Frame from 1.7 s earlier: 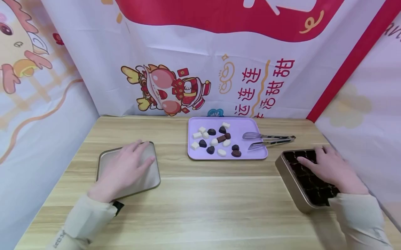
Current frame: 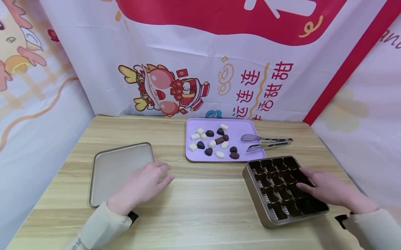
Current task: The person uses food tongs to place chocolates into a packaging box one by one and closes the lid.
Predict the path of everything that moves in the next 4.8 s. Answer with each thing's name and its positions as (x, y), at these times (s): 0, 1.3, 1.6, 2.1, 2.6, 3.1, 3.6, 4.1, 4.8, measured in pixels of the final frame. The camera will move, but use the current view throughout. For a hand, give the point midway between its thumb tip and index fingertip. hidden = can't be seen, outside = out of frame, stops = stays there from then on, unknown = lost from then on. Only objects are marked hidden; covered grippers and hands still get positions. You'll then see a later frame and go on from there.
square metal chocolate box with divided insert: (285, 190) (218, 205) (199, 208) stops
metal food tongs: (266, 142) (266, 142) (266, 142) (266, 142) (266, 143) (265, 143) (264, 142) (262, 138) (249, 145)
left hand: (170, 171) (187, 173) (177, 172) (177, 171) (180, 171) stops
right hand: (294, 176) (239, 187) (227, 193) (264, 146) (270, 141) (269, 144) (269, 147) (269, 144) (253, 151)

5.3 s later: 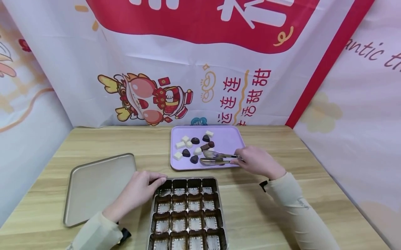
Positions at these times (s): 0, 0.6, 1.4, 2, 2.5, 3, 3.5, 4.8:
metal food tongs: (227, 159) (227, 157) (194, 177) (201, 174) (230, 147) (231, 148) (230, 149) (227, 149)
oval white chocolate: (206, 161) (205, 158) (165, 180) (165, 192) stops
right hand: (233, 162) (233, 161) (202, 179) (209, 175) (235, 151) (235, 153) stops

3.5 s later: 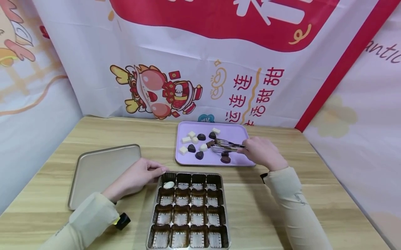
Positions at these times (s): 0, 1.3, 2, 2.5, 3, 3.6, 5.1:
metal food tongs: (237, 147) (234, 146) (221, 159) (214, 176) (215, 176) (228, 144) (231, 146)
oval white chocolate: (215, 148) (213, 145) (194, 157) (185, 180) (184, 184) stops
right hand: (239, 152) (239, 151) (232, 163) (222, 177) (221, 178) (231, 150) (235, 152)

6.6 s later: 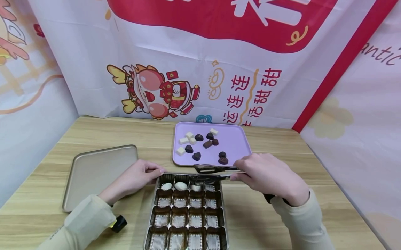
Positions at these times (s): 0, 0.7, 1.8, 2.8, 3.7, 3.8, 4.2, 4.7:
metal food tongs: (229, 173) (203, 146) (217, 153) (245, 180) (250, 160) (251, 155) (246, 156) (249, 158)
square white chocolate: (180, 150) (180, 150) (193, 149) (213, 180) (211, 187) stops
right hand: (234, 176) (209, 150) (222, 161) (249, 182) (255, 167) (255, 162) (248, 160) (249, 161)

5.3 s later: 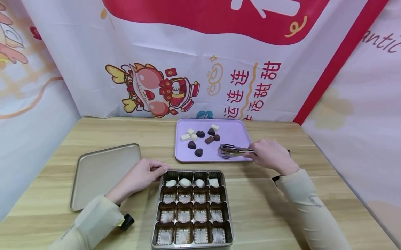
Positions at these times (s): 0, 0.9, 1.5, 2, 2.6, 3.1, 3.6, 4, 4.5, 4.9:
metal food tongs: (247, 151) (235, 150) (213, 167) (198, 182) (197, 184) (205, 167) (233, 144) (244, 146) (244, 145) (241, 145)
brown milk chocolate: (225, 153) (209, 149) (184, 169) (167, 188) (167, 195) stops
right hand: (246, 157) (235, 154) (215, 171) (202, 184) (200, 187) (207, 169) (233, 148) (242, 150) stops

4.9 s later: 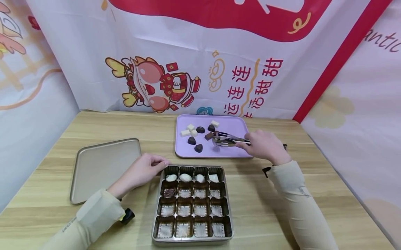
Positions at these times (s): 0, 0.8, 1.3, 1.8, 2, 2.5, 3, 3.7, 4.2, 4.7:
metal food tongs: (241, 142) (225, 160) (217, 176) (216, 177) (218, 173) (225, 143) (222, 148) stops
round dark chocolate: (219, 140) (193, 160) (186, 182) (185, 190) stops
right hand: (239, 146) (226, 164) (219, 180) (217, 182) (219, 176) (224, 148) (221, 153) stops

